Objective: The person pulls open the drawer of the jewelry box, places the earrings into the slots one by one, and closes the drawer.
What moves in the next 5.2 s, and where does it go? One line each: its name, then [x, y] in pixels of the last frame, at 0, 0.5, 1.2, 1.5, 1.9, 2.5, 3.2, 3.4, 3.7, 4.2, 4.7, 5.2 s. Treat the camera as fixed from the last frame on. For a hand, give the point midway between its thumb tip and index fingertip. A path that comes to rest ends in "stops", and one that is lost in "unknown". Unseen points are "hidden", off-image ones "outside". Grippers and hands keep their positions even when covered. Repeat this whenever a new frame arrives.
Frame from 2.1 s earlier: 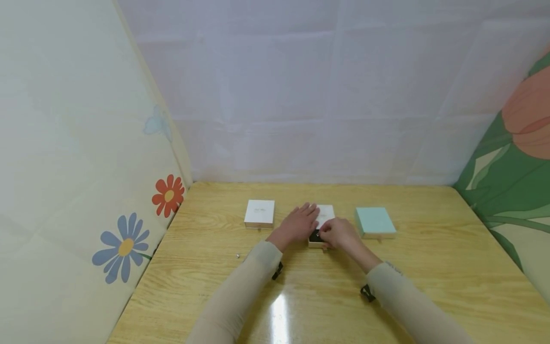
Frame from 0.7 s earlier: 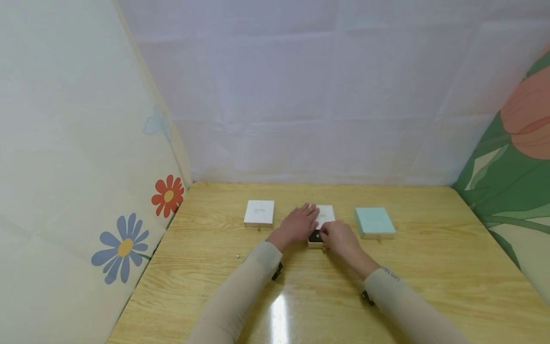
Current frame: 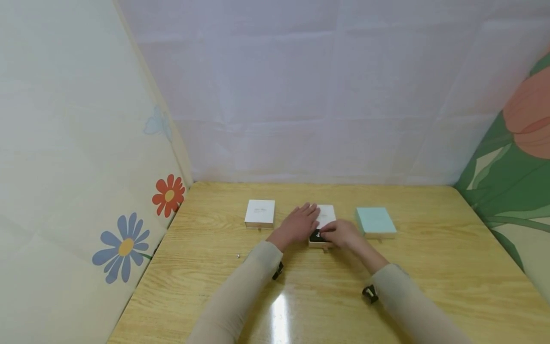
right hand: [326, 236] [325, 236] [326, 236] [332, 232] [334, 236] [334, 247] [335, 256] [334, 257] [330, 257] stops

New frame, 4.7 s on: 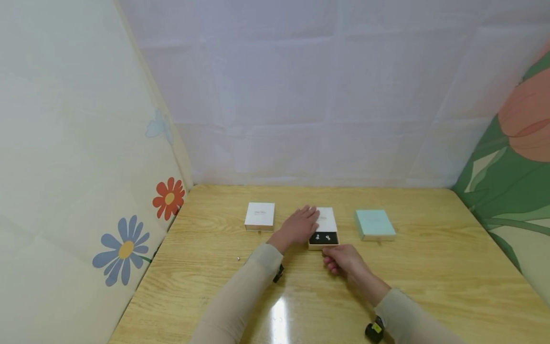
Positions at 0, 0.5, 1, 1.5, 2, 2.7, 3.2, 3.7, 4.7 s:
right hand: [328, 257] [328, 255] [328, 253] [328, 251] [327, 249] [327, 246] [326, 244] stops

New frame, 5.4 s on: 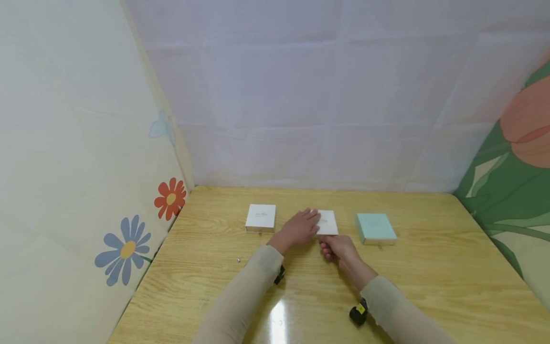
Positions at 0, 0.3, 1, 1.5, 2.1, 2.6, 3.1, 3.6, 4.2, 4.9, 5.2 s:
right hand: [325, 241] [325, 241] [326, 242] [325, 246] [314, 249] [302, 248] [291, 241] [279, 238] [266, 235] [262, 233] [260, 231]

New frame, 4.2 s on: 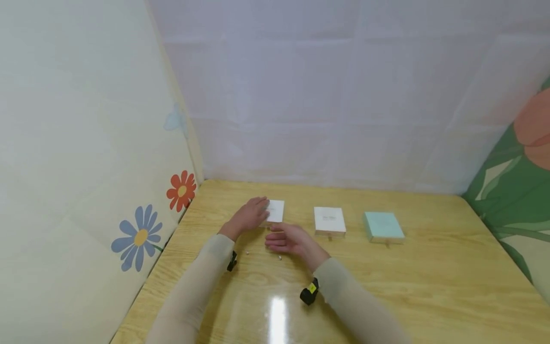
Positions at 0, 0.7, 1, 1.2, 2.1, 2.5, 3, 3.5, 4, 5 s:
right hand: [274, 230] [270, 228] [268, 226] [268, 226] [266, 231] [265, 233] [265, 234] [266, 235] [266, 239] [265, 242]

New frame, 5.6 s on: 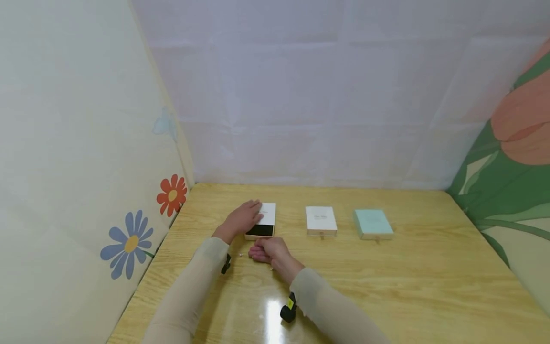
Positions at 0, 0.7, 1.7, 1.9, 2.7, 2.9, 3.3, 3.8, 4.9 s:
right hand: [258, 245] [258, 245] [259, 247] [259, 247] [261, 246] [263, 245] [265, 251] [267, 266] [273, 275]

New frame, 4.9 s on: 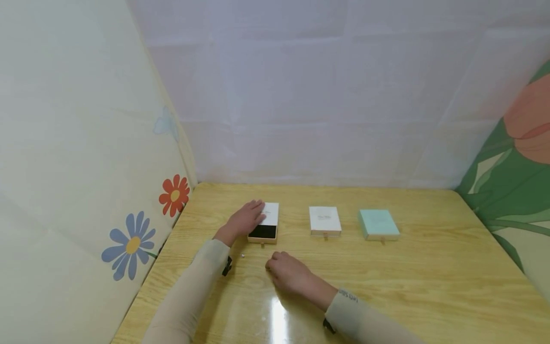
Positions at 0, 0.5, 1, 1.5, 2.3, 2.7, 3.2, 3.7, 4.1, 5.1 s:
small pearl stud earring: [275, 272] [275, 272] [275, 273] [274, 263] [273, 248] [270, 244] [268, 239] [266, 234] stops
right hand: [276, 277] [278, 275] [278, 275] [278, 274] [275, 253] [273, 249] [270, 244] [268, 238] [268, 235] [268, 233]

